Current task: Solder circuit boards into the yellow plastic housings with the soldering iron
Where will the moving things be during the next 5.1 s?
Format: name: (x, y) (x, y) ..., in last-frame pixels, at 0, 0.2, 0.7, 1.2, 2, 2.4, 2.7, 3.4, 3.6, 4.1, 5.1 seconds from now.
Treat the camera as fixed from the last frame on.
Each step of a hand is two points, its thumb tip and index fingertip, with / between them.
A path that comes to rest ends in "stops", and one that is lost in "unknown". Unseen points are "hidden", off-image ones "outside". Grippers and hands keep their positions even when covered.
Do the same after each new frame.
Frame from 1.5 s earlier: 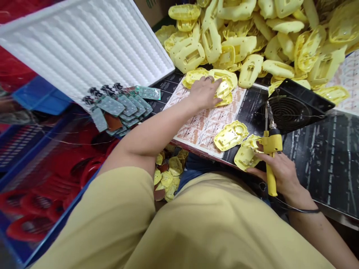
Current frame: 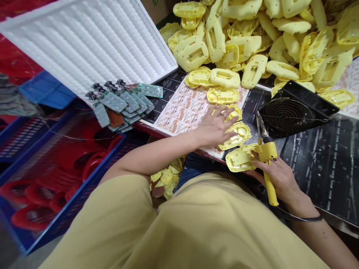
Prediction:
yellow soldering iron: (267, 155) (262, 153) (272, 152) (268, 140) (264, 138) (272, 145) (266, 146) (307, 193) (286, 195) (275, 189) (285, 186)
yellow plastic housing: (243, 158) (239, 156) (237, 157) (236, 156) (231, 159) (239, 155) stops
green and brown circuit board: (151, 90) (151, 90) (149, 91) (164, 64) (228, 152) (197, 154) hidden hidden hidden hidden hidden
left hand: (235, 133)/(237, 119) (233, 142)/(240, 128) (164, 80)/(153, 81) (167, 57)/(159, 45) (245, 135)/(243, 133) (238, 137)/(234, 138) (231, 149)/(232, 151) (233, 151)/(231, 153) stops
right hand: (250, 169)/(250, 164) (245, 165)/(245, 158) (255, 159)/(255, 153) (249, 152)/(246, 143) (239, 150)/(243, 152) (244, 164)/(248, 155) (245, 159)/(249, 152) (301, 200)/(331, 184) (285, 203)/(291, 196) (272, 197)/(277, 198) (283, 194)/(289, 195)

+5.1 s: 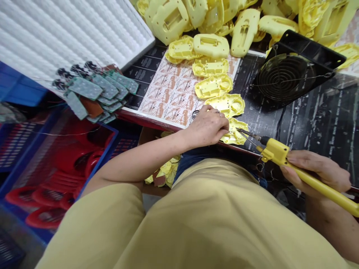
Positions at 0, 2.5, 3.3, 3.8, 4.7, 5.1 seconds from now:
yellow soldering iron: (282, 156) (255, 103) (257, 63) (253, 85) (296, 120) (274, 138)
green and brown circuit board: hidden hidden (217, 102) (215, 110) hidden hidden
left hand: (225, 130)/(223, 133) (149, 83)/(146, 81) (219, 83)/(224, 85) (216, 70)/(224, 88) (224, 109)/(224, 112) (225, 110)/(225, 114)
right hand: (279, 164)/(285, 165) (245, 119)/(241, 115) (225, 108)/(224, 97) (225, 114)/(233, 108) (280, 139)/(309, 105) (269, 146)/(278, 137)

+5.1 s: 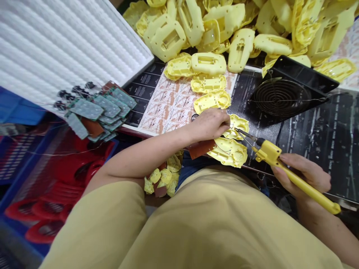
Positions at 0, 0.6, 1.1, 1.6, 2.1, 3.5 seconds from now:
yellow soldering iron: (274, 157) (272, 156) (275, 155) (267, 156) (277, 153) (271, 148)
right hand: (270, 164)/(278, 159) (263, 163)/(270, 164) (270, 163)/(277, 159) (261, 164)/(269, 165) (269, 160)/(283, 151) (265, 157)/(270, 154)

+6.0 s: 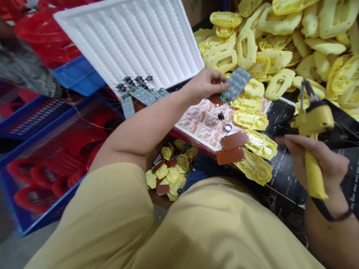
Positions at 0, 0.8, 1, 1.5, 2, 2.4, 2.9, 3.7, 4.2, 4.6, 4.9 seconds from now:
yellow soldering iron: hidden (289, 109) (290, 111) (294, 114) (296, 116) (273, 112) (318, 136) (289, 154) (288, 155) (296, 154) (302, 154)
yellow plastic housing: (251, 120) hidden hidden hidden hidden (250, 119) (263, 124) (265, 125) stops
green and brown circuit board: (236, 84) (252, 126) (258, 127) (261, 127) (260, 127) (228, 122) (227, 128) stops
green and brown circuit board: (217, 98) (214, 105) stops
left hand: (232, 84)/(227, 86) (236, 124)/(242, 113) (249, 129)/(250, 130) (250, 130)/(251, 132) (253, 121)/(251, 124) (250, 106)/(247, 106) (250, 121)/(252, 123) stops

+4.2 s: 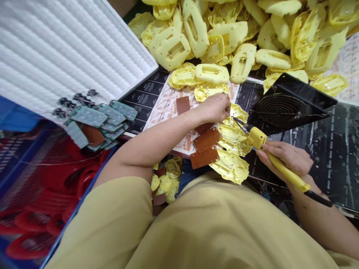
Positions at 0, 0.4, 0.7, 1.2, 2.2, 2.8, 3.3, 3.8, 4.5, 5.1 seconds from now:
yellow soldering iron: (262, 143) (269, 141) (274, 140) (272, 138) (267, 135) (269, 135) (296, 150) (283, 139) (218, 100) (257, 146)
green and brown circuit board: (204, 128) (204, 127) (204, 127) (204, 128) (205, 128) (205, 127) (207, 124) (207, 124) (207, 124) (211, 124)
green and brown circuit board: (183, 105) (183, 105) (183, 105) (183, 105) (183, 105) (183, 105) (183, 103) (183, 101) (152, 108) (154, 106)
left hand: (224, 114)/(227, 115) (223, 114)/(226, 116) (223, 114)/(225, 116) (226, 112)/(228, 114) (225, 112)/(228, 112) (225, 112)/(228, 112) (212, 100)/(207, 101) (192, 122)/(193, 121) (158, 89)/(161, 85) (211, 171)/(221, 137)

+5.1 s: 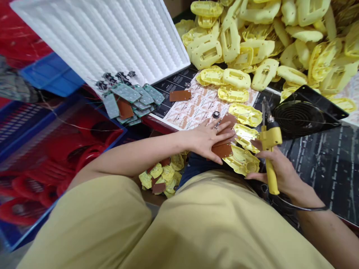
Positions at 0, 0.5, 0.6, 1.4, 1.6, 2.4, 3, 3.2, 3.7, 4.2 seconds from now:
yellow soldering iron: (270, 143) (270, 141) (269, 140) (276, 145) (286, 150) (287, 146) (263, 146) (264, 146) (271, 144) (292, 158)
yellow plastic housing: (242, 161) (239, 149) (239, 146) (167, 160) hidden hidden hidden hidden hidden hidden
yellow plastic housing: (237, 78) (237, 78) (237, 78) (237, 78) (237, 78) (245, 127) (236, 144) (238, 145) (250, 145) (267, 150)
yellow plastic housing: (211, 75) (211, 75) (211, 75) (211, 75) (211, 75) (212, 110) (216, 123) (223, 125) (224, 119) (244, 98)
yellow plastic housing: hidden hidden hidden hidden hidden (238, 139) (249, 118) stops
green and brown circuit board: (222, 150) (228, 132) (227, 129) (149, 157) hidden hidden hidden hidden hidden hidden
left hand: (221, 163)/(234, 134) (221, 144)/(240, 127) (223, 143)/(239, 124) (157, 154)/(158, 152) unknown
right hand: (245, 171)/(253, 156) (247, 160)/(253, 151) (245, 159)/(253, 149) (245, 164)/(255, 157) (255, 162)/(260, 160) (260, 157)/(266, 154) (245, 156)/(247, 154) (250, 158)/(248, 154) (253, 159)/(255, 152) (261, 167)/(273, 159)

